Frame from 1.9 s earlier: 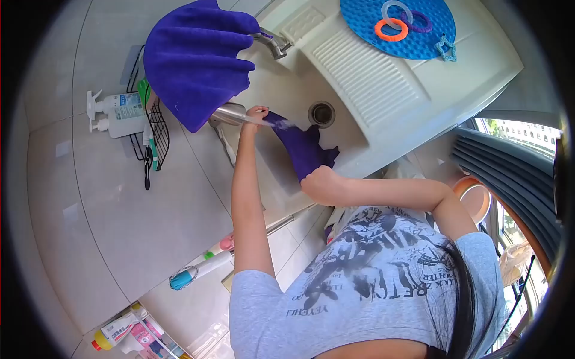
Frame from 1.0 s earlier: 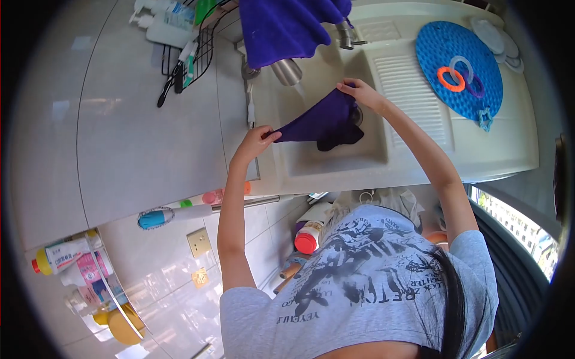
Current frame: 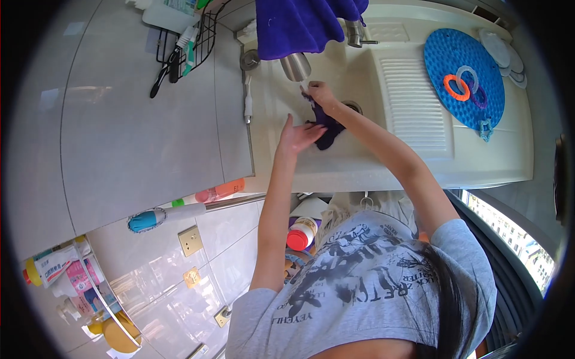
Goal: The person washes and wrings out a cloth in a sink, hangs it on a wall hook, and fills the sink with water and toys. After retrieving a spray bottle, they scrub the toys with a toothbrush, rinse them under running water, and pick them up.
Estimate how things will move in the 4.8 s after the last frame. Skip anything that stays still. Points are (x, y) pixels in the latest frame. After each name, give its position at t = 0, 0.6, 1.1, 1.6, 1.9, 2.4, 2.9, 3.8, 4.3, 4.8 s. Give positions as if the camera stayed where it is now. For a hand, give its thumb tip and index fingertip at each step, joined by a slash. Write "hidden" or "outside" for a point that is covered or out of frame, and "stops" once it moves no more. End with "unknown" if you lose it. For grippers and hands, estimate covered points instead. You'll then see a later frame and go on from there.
small dark purple cloth: (325, 127) (329, 135) (329, 127) (310, 113) (315, 109) (338, 123) (323, 121) (335, 127) (350, 131) (298, 135)
left hand: (295, 114)/(313, 121) (313, 109)/(332, 103) (317, 117)/(332, 112) (301, 103)/(309, 102) (304, 104)/(318, 93) (335, 142)/(336, 133) (334, 130)/(344, 123) (350, 132)/(353, 131) (355, 133)/(347, 134) (291, 128)/(306, 124)
right hand: (298, 89)/(303, 94) (313, 147)/(332, 151) (344, 52)/(342, 60) (357, 44)/(359, 53) (330, 119)/(328, 101) (342, 124)/(330, 111) (322, 112)/(316, 101) (318, 122)/(321, 114) (344, 116)/(348, 114) (338, 127)/(330, 122)

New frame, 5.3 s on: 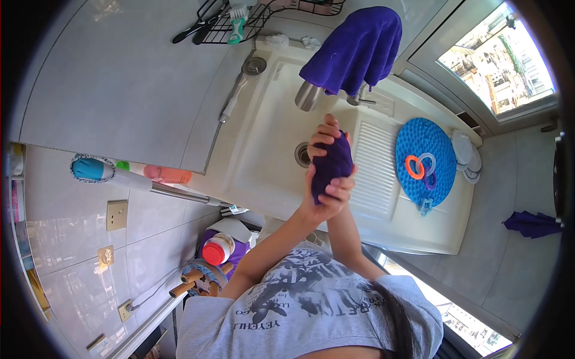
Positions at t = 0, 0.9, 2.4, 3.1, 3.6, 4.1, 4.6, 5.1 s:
small dark purple cloth: (332, 165) hidden (337, 196) (300, 145) (309, 151) (302, 158) (337, 189) (313, 148)
left hand: (310, 164)/(352, 166) (319, 177)/(310, 185) (325, 217)/(349, 206) (322, 158)/(316, 158) (322, 158)/(314, 151) (287, 151)/(317, 167) (319, 213)/(346, 204) (327, 170)/(323, 167)
right hand: (350, 133)/(341, 132) (303, 157)/(305, 154) (333, 182)/(336, 170) (301, 146)/(302, 142) (302, 136)/(306, 133) (307, 159)/(283, 138) (333, 171)/(337, 168) (314, 147)/(310, 144)

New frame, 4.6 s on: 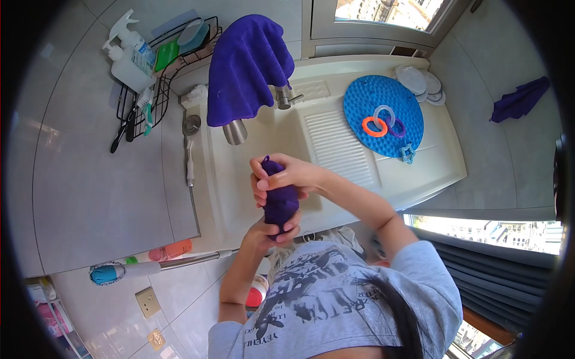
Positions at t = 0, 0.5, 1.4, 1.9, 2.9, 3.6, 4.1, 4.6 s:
small dark purple cloth: (279, 199) (270, 166) (239, 194) (253, 180) (238, 160) (329, 166) (307, 183) (465, 162)
left hand: (275, 226)/(301, 205) (294, 178)/(291, 177) (247, 201)/(242, 202) (206, 203)/(229, 206) (231, 184)/(230, 163) (235, 180)/(226, 164) (333, 155)/(329, 148) (277, 189)/(277, 178)
right hand: (260, 189)/(267, 183) (268, 167)/(263, 166) (249, 179)/(246, 173) (274, 163)/(277, 162) (275, 186)/(263, 165) (326, 146)/(321, 145) (353, 186)/(353, 177) (505, 138)/(506, 132)

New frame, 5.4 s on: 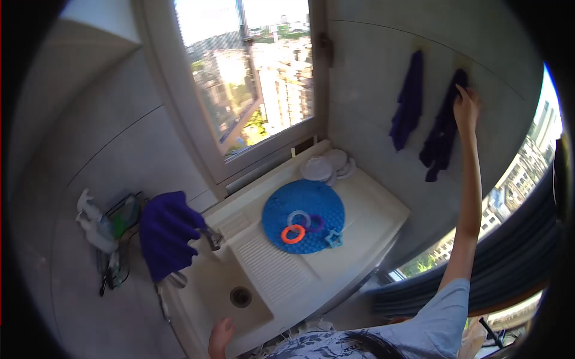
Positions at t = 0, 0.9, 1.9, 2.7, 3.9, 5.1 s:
small dark purple cloth: (444, 128) (419, 155) stops
round metal drain stopper: (155, 275) (155, 275) (155, 275) (156, 269) (235, 295) (240, 299)
linked orange, clear and purple toy rings: (301, 225) (301, 225) (301, 225) (301, 225) (299, 226) (219, 271)
left hand: (234, 326)/(230, 320) (169, 315)/(173, 310) (214, 283)/(217, 282) (162, 269)/(156, 268) (241, 302)/(238, 295) (265, 315)/(262, 310)
right hand: (462, 94)/(460, 83) (227, 246)/(228, 240) (218, 241)/(220, 251) (209, 286)/(217, 292) (293, 237)/(300, 229) (217, 262)/(223, 258)

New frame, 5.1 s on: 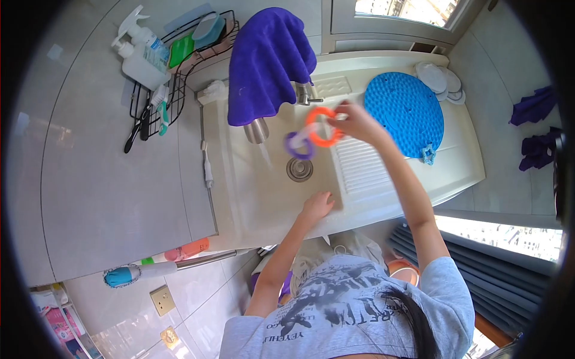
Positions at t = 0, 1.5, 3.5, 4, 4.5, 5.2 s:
linked orange, clear and purple toy rings: (313, 134) (270, 152) stops
light blue star toy: (429, 153) (284, 171) (284, 179) stops
left hand: (332, 203)/(329, 196) (283, 211)/(278, 205) (274, 219)/(273, 196) (269, 233)/(261, 217) unknown
right hand: (328, 121)/(333, 119) (284, 164)/(283, 155) (322, 159)/(308, 162) (339, 178)/(327, 164) unknown

